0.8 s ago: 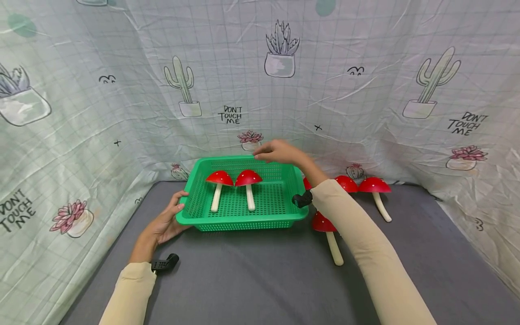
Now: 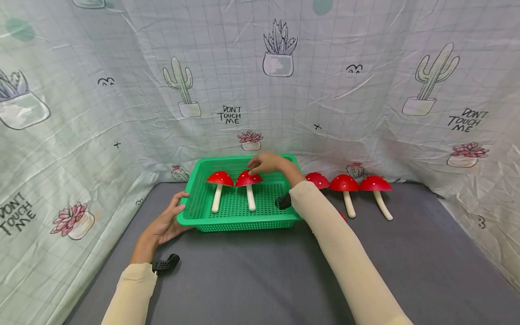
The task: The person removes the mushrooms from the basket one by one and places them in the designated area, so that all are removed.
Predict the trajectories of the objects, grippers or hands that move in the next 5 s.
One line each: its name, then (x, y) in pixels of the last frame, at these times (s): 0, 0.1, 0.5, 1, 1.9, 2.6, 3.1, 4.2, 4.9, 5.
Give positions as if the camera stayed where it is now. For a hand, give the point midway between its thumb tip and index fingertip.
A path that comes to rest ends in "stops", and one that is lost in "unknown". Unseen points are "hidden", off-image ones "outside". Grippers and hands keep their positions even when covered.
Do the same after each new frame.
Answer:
red-capped toy mushroom: (249, 184) (249, 184) (248, 187) (250, 191) (256, 181) (280, 159) (287, 160) (298, 170) (309, 175) (310, 175)
right hand: (246, 171) (245, 173) (243, 178) (247, 181) (251, 172) (275, 149) (275, 150) (289, 158) (300, 162) (302, 163)

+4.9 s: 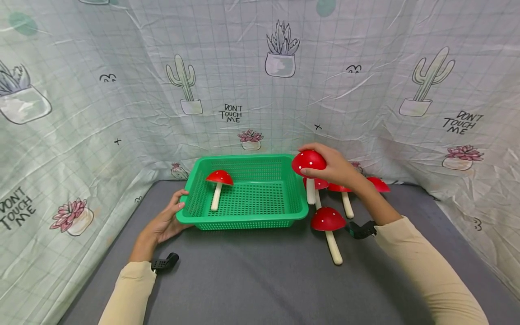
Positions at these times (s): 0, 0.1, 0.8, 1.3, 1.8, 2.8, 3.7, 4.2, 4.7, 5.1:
red-capped toy mushroom: (310, 172) (311, 172) (327, 178) (345, 185) (355, 196) (363, 209) (368, 227) (365, 232) stops
right hand: (300, 161) (302, 161) (320, 166) (336, 174) (345, 186) (354, 195) (358, 214) (352, 221) (356, 222) (361, 224)

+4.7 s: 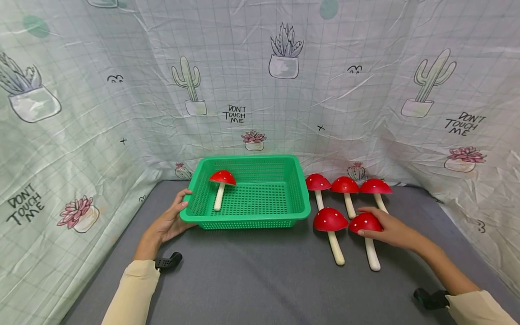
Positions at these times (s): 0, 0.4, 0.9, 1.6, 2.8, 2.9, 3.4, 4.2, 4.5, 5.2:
right hand: (358, 222) (363, 224) (357, 219) (364, 219) (360, 204) (357, 203) (334, 194) (290, 174) (276, 165) (248, 157)

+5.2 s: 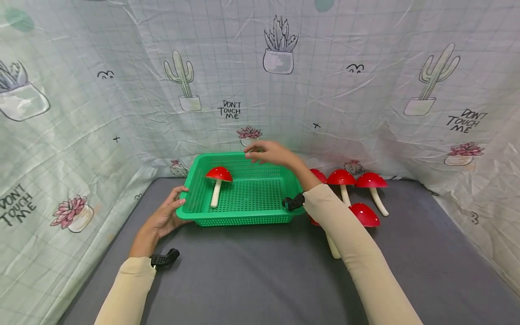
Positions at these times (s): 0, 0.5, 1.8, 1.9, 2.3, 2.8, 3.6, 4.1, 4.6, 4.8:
red-capped toy mushroom: (219, 180) (219, 180) (219, 180) (219, 180) (219, 180) (218, 184) (217, 183) (239, 163) (251, 159) (259, 158)
right hand: (243, 154) (237, 160) (224, 167) (224, 167) (221, 167) (219, 174) (212, 176) (227, 155) (238, 150) (245, 149)

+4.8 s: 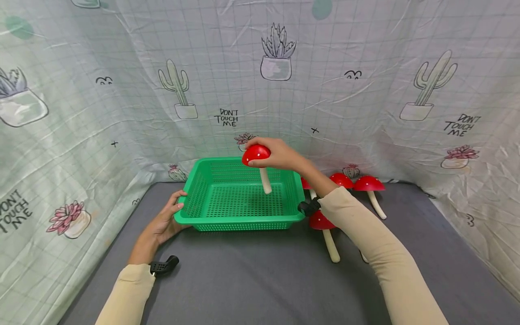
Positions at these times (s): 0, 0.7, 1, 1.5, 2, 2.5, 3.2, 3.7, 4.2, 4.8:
red-capped toy mushroom: (259, 163) (278, 165) (288, 166) (304, 171) (317, 174) (331, 178) (345, 182) (355, 186) (364, 188) (371, 193)
right hand: (246, 155) (265, 156) (275, 157) (292, 161) (307, 164) (320, 167) (334, 171) (343, 175) (351, 178) (358, 182)

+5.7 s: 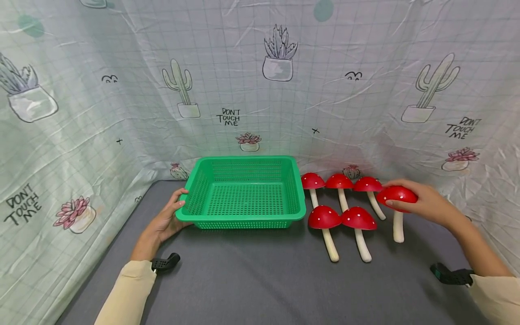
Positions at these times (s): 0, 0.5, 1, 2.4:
red-capped toy mushroom: (397, 206) (401, 217) (397, 227) (392, 229)
right hand: (386, 195) (388, 206) (384, 215) (387, 217)

